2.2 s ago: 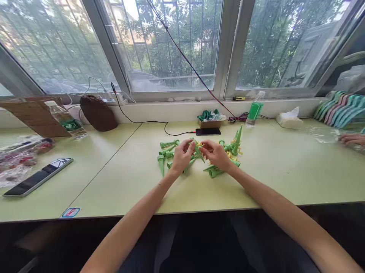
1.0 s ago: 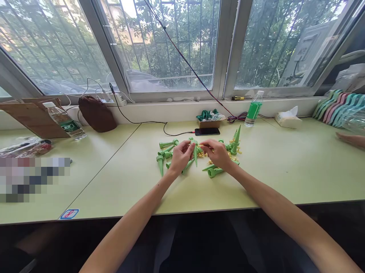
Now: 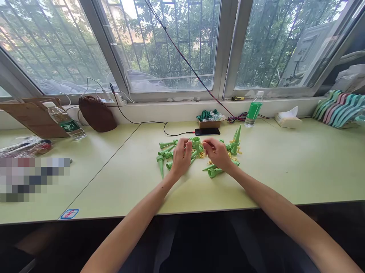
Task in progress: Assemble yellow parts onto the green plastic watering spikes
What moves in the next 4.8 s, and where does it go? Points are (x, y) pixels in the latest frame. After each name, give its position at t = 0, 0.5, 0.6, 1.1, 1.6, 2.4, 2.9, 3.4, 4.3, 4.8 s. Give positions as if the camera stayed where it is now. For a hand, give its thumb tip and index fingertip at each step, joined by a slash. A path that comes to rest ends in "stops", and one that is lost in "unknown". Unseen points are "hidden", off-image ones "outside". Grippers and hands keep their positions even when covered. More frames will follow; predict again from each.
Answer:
left hand: (191, 142)/(194, 145) (192, 141)/(200, 155) (194, 141)/(200, 154) (198, 144)/(201, 154) (202, 150)/(202, 148) (203, 153)/(200, 144) (201, 152)/(200, 144) (198, 152)/(201, 144) (197, 150)/(202, 143) (202, 147)/(199, 143)

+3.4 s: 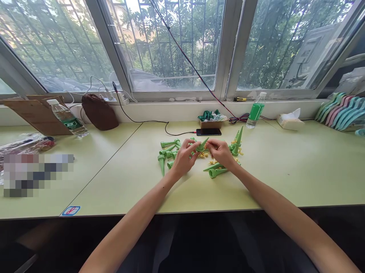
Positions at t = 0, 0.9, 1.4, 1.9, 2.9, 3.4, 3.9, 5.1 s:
left hand: (199, 152)/(202, 145) (198, 150)/(203, 143) (203, 148)/(200, 143) (203, 149)/(200, 144) (199, 150)/(197, 136) (196, 140)/(198, 155) (202, 147)/(200, 155) (201, 152)/(202, 146)

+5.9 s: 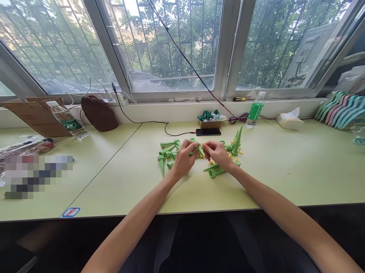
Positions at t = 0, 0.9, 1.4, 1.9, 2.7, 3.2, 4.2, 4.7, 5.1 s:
left hand: (197, 150)/(201, 146) (202, 151)/(197, 154) (200, 151)/(203, 147) (198, 142)/(195, 157) (203, 151)/(198, 154) (204, 153)/(200, 151) (201, 153)/(204, 150) (200, 151)/(201, 145) (201, 147)/(198, 157)

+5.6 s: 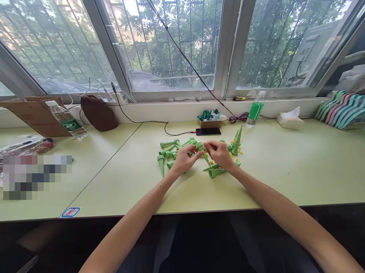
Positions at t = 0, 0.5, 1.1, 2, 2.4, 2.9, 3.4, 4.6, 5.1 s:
green plastic watering spike: (202, 151) (202, 151) (199, 150) (197, 156) (197, 157) (198, 155) (197, 153) (196, 156) (197, 158)
left hand: (203, 152)/(199, 154) (202, 151)/(198, 152) (200, 149)/(197, 140) (202, 150)/(201, 141) (202, 150)/(203, 143) (199, 150)/(203, 145) (197, 148)/(201, 143) (199, 158)/(203, 155) (200, 159)/(203, 152)
right hand: (204, 143)/(205, 151) (204, 142)/(205, 151) (203, 142)/(205, 152) (199, 148)/(208, 157) (198, 149)/(204, 159) (196, 151)/(204, 159) (199, 151)/(198, 151) (200, 154)/(201, 158) (200, 156)/(200, 159)

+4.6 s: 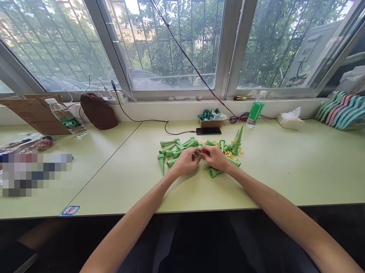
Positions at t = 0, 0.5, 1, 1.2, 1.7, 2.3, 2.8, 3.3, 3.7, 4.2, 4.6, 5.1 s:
left hand: (199, 158)/(203, 155) (200, 158)/(203, 152) (199, 159)/(201, 155) (200, 159)/(201, 156) (201, 160)/(202, 157) (192, 150)/(194, 149) (192, 150)/(194, 149) (193, 150)/(195, 150) (194, 150)/(195, 150) (198, 152)/(199, 149) (197, 151)/(198, 152) (197, 151)/(198, 152)
right hand: (200, 154)/(201, 157) (200, 155)/(199, 158) (201, 157)/(198, 159) (202, 158)/(199, 159) (203, 158)/(200, 160) (208, 145)/(207, 148) (207, 148)/(204, 148) (208, 153)/(203, 153) (207, 148)/(203, 146) (203, 148)/(199, 146) (201, 149)/(198, 148) (201, 149)/(199, 149)

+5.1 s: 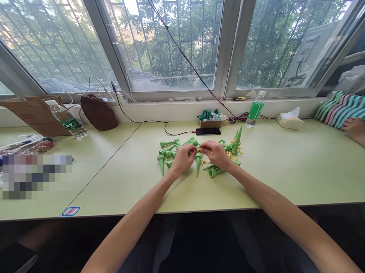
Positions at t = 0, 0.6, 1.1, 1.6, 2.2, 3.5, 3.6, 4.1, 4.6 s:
left hand: (197, 151)/(198, 153) (200, 159)/(204, 153) (199, 158)/(202, 154) (197, 153)/(198, 152) (192, 146)/(194, 145) stops

